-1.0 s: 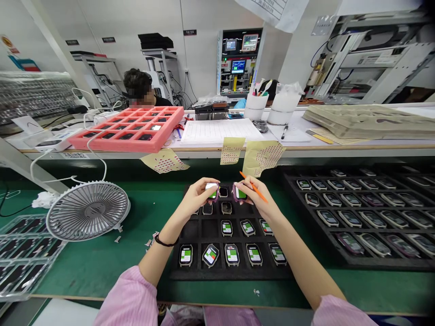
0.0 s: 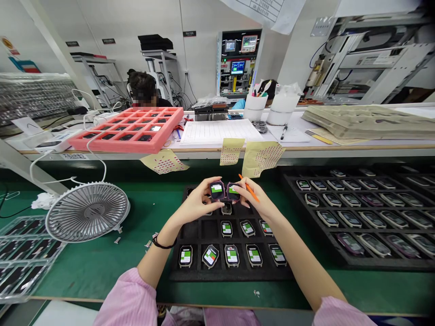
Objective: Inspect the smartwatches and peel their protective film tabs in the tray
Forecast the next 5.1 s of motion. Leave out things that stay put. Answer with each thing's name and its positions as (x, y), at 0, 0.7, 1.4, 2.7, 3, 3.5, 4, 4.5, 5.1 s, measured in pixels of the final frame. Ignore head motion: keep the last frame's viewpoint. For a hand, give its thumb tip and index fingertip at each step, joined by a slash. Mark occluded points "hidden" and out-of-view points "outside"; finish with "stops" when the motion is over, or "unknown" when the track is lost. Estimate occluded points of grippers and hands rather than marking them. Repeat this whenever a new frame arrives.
orange stick tool: (249, 188) (248, 194) (246, 198) (278, 209) (281, 211) (281, 215) (279, 215) (249, 200) (253, 199)
purple smartwatch: (216, 190) (222, 201) (224, 206) (221, 201) (223, 201) (225, 203) (225, 202) (220, 197) (222, 196)
purple smartwatch: (233, 191) (230, 200) (233, 204) (228, 198) (229, 198) (232, 199) (232, 198) (228, 194) (230, 194)
left hand: (224, 202)/(223, 179) (226, 208)/(231, 191) (229, 212)/(236, 195) (221, 206)/(227, 187) (222, 206)/(229, 189) (225, 208)/(232, 189) (224, 208)/(232, 189) (221, 202)/(227, 187) (232, 207)/(229, 187)
right hand: (234, 186)/(246, 191) (231, 201)/(244, 198) (231, 209)/(245, 201) (279, 196)/(250, 209) (277, 193)/(249, 208) (272, 198)/(247, 213) (267, 196)/(243, 211) (224, 203)/(239, 200) (230, 197)/(246, 198)

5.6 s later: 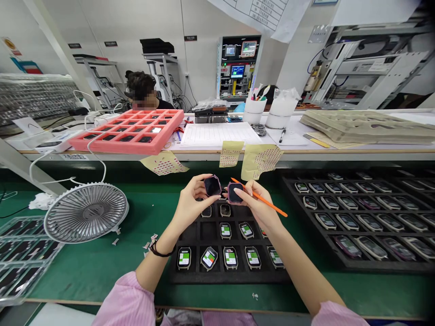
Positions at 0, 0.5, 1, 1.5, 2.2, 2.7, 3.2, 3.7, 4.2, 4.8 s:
orange stick tool: (259, 197) (258, 199) (283, 204) (302, 233) (303, 224) (272, 209) (257, 219) (278, 214) (286, 216) (284, 218)
purple smartwatch: (212, 187) (213, 189) (222, 196) (242, 206) (242, 205) (240, 203) (242, 204) (248, 203) (258, 201) (255, 205)
purple smartwatch: (235, 193) (234, 193) (257, 196) (266, 217) (270, 208) (259, 207) hidden hidden hidden hidden
left hand: (220, 197)/(212, 177) (218, 191)/(216, 181) (226, 199)/(223, 189) (245, 210)/(248, 207) (245, 205)/(246, 202) (244, 201)/(242, 197) (245, 202)/(244, 199) (246, 201)/(248, 198) (247, 221)/(246, 203) (246, 207)/(242, 203)
right hand: (238, 190)/(251, 196) (236, 191)/(251, 198) (256, 196)/(277, 205) (266, 215)/(290, 228) (271, 206)/(290, 219) (255, 203)/(270, 209) (240, 215)/(253, 218) (253, 208)/(270, 212) (263, 200)/(274, 210) (260, 204)/(269, 212)

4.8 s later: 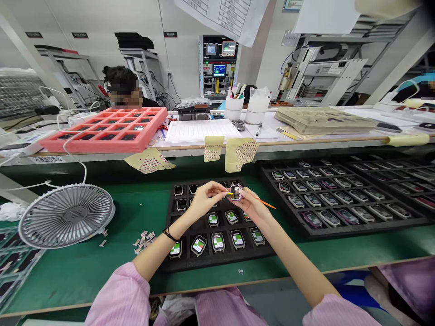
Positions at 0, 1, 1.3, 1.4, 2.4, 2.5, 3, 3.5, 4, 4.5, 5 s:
orange stick tool: (260, 201) (257, 206) (258, 206) (258, 206) (229, 197) (232, 199) (237, 212) (240, 216) (245, 198) (234, 181) (231, 184)
purple smartwatch: (236, 192) (233, 199) (235, 199) (235, 199) (225, 200) (226, 200) (227, 201) (227, 201) hidden hidden hidden
silver smartwatch: (213, 218) (213, 218) (213, 218) (213, 218) (213, 218) (213, 218) (215, 222) (216, 220) (211, 206) (204, 193) (199, 189)
silver smartwatch: (231, 216) (231, 216) (231, 216) (231, 216) (231, 216) (231, 216) (230, 219) (230, 218) (228, 201) (216, 183) (212, 184)
left hand: (228, 194)/(224, 192) (233, 202)/(238, 190) (229, 202)/(239, 191) (229, 203)/(239, 191) (213, 208)/(215, 199) (212, 210)/(213, 206) (219, 220)/(216, 218) (217, 214)/(219, 217) (213, 196)/(215, 198) (210, 192)/(210, 187) (206, 187)/(207, 183)
right hand: (240, 191)/(248, 198) (237, 196)/(232, 193) (238, 197)/(236, 193) (238, 197)/(238, 196) (224, 200)/(229, 199) (225, 200)/(228, 201) (229, 210)/(228, 208) (230, 211)/(226, 214) (231, 195)/(226, 193) (217, 178)/(214, 178) (217, 185)/(212, 179)

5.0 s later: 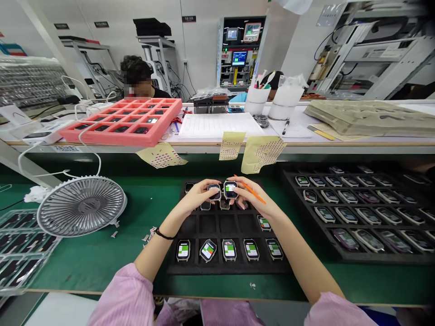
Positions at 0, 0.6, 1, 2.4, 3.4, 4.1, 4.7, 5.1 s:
orange stick tool: (250, 189) (252, 190) (260, 190) (249, 191) stops
silver smartwatch: (213, 192) (214, 192) (210, 188) (214, 184) (213, 181) (212, 184) (212, 188) (211, 181)
silver smartwatch: (230, 189) (233, 190) (240, 190) (231, 190) stops
left hand: (221, 190)/(222, 184) (217, 185)/(221, 184) (216, 203)/(220, 178) (218, 196)/(216, 176) (219, 190)/(214, 174) (214, 180)/(214, 175) (212, 179)/(214, 180) (217, 185)/(213, 174)
right hand: (234, 189)/(227, 181) (234, 188)/(229, 182) (241, 206)/(233, 181) (229, 202)/(227, 182) (229, 197)/(226, 182) (231, 189)/(228, 184) (233, 186)/(226, 186) (229, 196)/(227, 184)

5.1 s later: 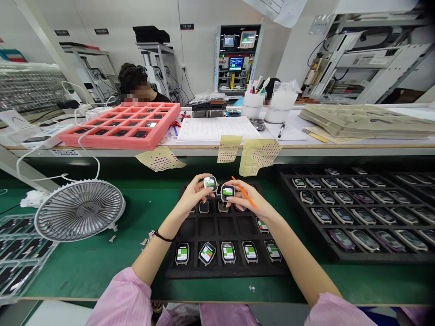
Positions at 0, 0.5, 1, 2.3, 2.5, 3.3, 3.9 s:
right hand: (227, 198)/(225, 187) (230, 192)/(227, 187) (232, 187)/(226, 188) (227, 200)/(227, 188) (229, 192)/(228, 190) (230, 188)/(230, 188) (229, 198)/(225, 185)

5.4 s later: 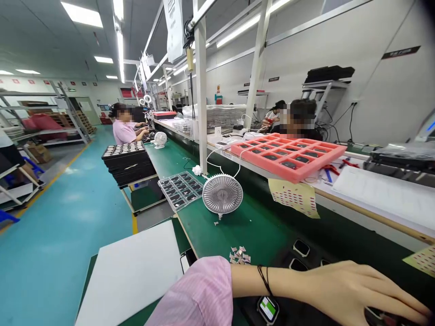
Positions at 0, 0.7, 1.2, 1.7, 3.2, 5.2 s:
silver smartwatch: hidden hidden (411, 315) (412, 317) outside (290, 277)
silver smartwatch: hidden hidden outside outside outside (328, 314)

